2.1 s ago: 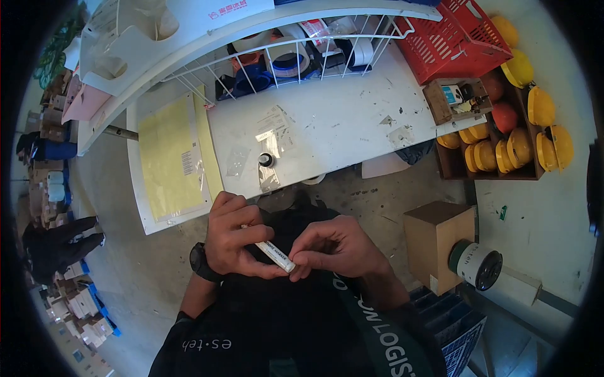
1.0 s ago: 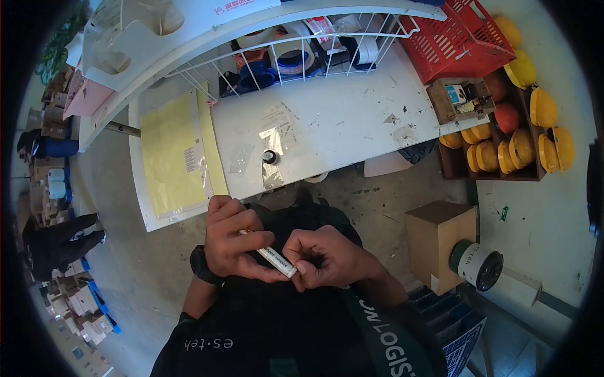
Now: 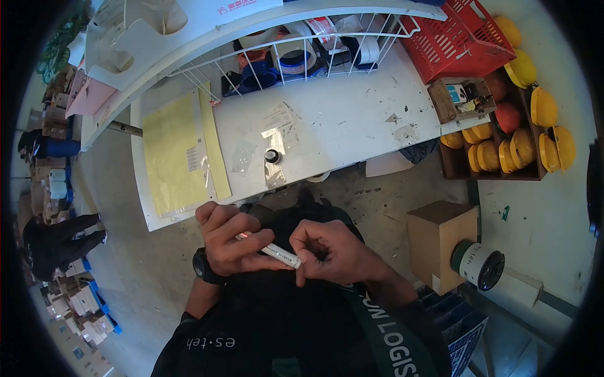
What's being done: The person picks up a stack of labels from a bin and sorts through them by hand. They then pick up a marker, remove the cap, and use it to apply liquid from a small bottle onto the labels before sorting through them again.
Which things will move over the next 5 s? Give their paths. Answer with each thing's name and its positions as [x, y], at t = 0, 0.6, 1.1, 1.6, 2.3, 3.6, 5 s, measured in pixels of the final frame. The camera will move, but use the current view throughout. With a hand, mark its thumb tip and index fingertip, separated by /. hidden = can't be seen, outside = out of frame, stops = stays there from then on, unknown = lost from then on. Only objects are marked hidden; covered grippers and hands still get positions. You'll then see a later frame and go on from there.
white marker pen: [274, 251] [262, 248] [264, 243] [227, 238] [261, 219] [252, 302] [252, 297]
left hand: [290, 264]/[265, 239] [285, 262]/[268, 238] [282, 258]/[276, 239] [255, 247]/[248, 261] [262, 224]/[262, 220] [234, 302]/[252, 319] [267, 274]/[251, 294]
right hand: [293, 258]/[299, 255] [298, 250]/[295, 247] [293, 249]/[296, 244] [314, 226]/[313, 233] [281, 225]/[288, 219] [272, 305]/[276, 287] [258, 289]/[240, 300]

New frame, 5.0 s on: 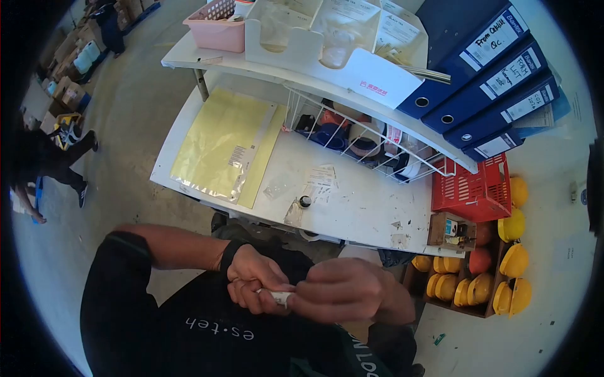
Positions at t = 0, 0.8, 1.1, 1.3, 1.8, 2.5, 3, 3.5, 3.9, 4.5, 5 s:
white marker pen: [278, 297] [282, 289] [284, 272] [283, 231] [280, 225] [265, 217] [264, 217] [269, 225] [278, 226] stops
small dark ink bottle: [305, 202] [305, 202] [305, 202] [305, 202] [305, 202] [305, 202] [317, 206] [329, 215] [326, 219] hidden hidden
ink-stained white marker end plug: hidden hidden hidden [367, 197] [355, 202] [360, 208] hidden hidden hidden hidden hidden
left hand: [290, 286]/[261, 295] [291, 277]/[264, 292] [288, 258]/[265, 277] [281, 241]/[275, 254] [285, 234]/[289, 226] [276, 226]/[274, 216] [275, 223]/[274, 211] [277, 237]/[277, 217] [286, 238]/[287, 217] [284, 236]/[284, 215] [290, 238]/[289, 216]
right hand: [301, 291]/[296, 293] [314, 313]/[299, 295] [343, 288]/[326, 274] [359, 205]/[362, 191] [352, 210]/[358, 205] [323, 215]/[331, 202] [321, 207]/[315, 193] [307, 234]/[296, 221] [320, 244]/[305, 218] [318, 249]/[307, 220] [314, 245]/[309, 229]

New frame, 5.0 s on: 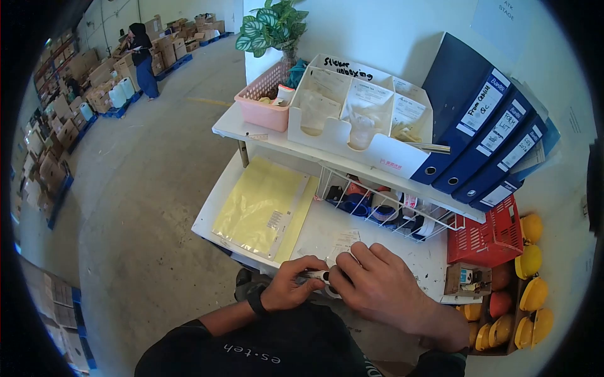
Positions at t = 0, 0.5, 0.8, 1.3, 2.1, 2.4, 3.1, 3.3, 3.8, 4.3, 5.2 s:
right hand: [347, 286]/[344, 274] [344, 288]/[344, 272] [347, 289]/[346, 271] [348, 289]/[348, 273] [350, 286]/[351, 272] [351, 286]/[351, 273] [354, 288]/[353, 273] [355, 289]/[353, 275] [356, 288]/[354, 274] [355, 285]/[359, 277] [356, 288]/[354, 274]

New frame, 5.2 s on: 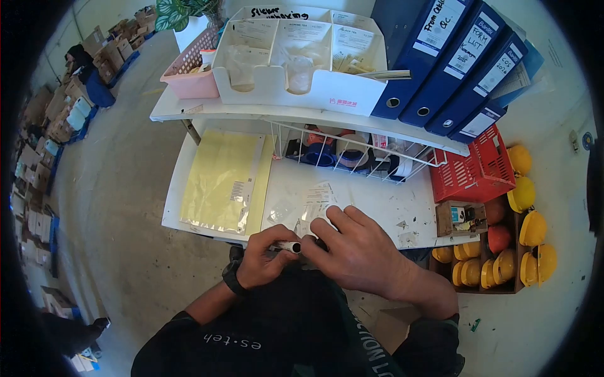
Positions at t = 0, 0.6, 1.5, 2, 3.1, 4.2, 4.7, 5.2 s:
white marker pen: [290, 246] [278, 240] [288, 248] [295, 257] [284, 225] [376, 290] [377, 299] [386, 295]
ink-stained white marker end plug: hidden [359, 217] [364, 219] [318, 267] hidden hidden hidden hidden
black marker cap: hidden hidden hidden hidden hidden [378, 296] [396, 313] [398, 307]
left hand: [298, 256]/[296, 240] [287, 243]/[287, 234] [295, 252]/[297, 244] [299, 258]/[302, 250] [298, 238]/[304, 229] [369, 284]/[375, 286] [385, 292]/[373, 302] [395, 292]/[381, 300]
right hand: [322, 257]/[314, 241] [332, 234]/[338, 224] [360, 222]/[367, 218] [322, 270]/[329, 259] [312, 238]/[297, 221] [387, 296]/[375, 302] [390, 315]/[400, 307] [391, 310]/[399, 302]

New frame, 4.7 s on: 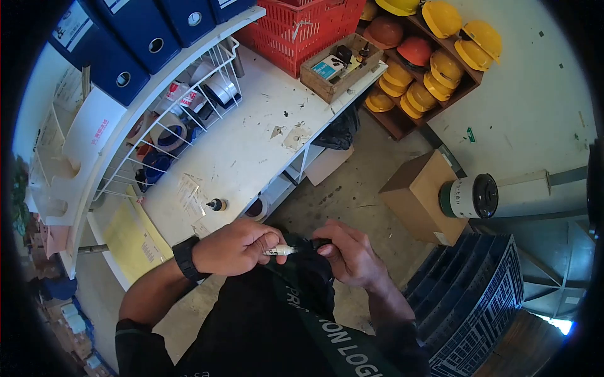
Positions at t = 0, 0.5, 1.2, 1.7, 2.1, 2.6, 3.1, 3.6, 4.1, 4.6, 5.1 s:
white marker pen: [277, 251] [269, 249] [167, 278] [163, 286] [167, 286] [170, 281] [170, 280] [168, 284] stops
small dark ink bottle: [217, 205] [217, 205] [217, 205] [177, 240] [162, 246] [166, 248] [166, 247] [158, 257] [161, 259] stops
black marker cap: [320, 244] [305, 244] hidden hidden hidden hidden hidden hidden hidden hidden hidden
left hand: [276, 238]/[279, 256] [265, 244]/[278, 251] [182, 277]/[176, 272] [176, 286]/[170, 280] [180, 285]/[170, 278] stops
right hand: [316, 250]/[315, 235] [299, 254]/[297, 239] [201, 212]/[202, 193] [151, 251]/[151, 243] [157, 285]/[130, 279] [161, 281]/[136, 280] [163, 277]/[135, 277] [155, 287]/[124, 287] [159, 291]/[130, 289] stops

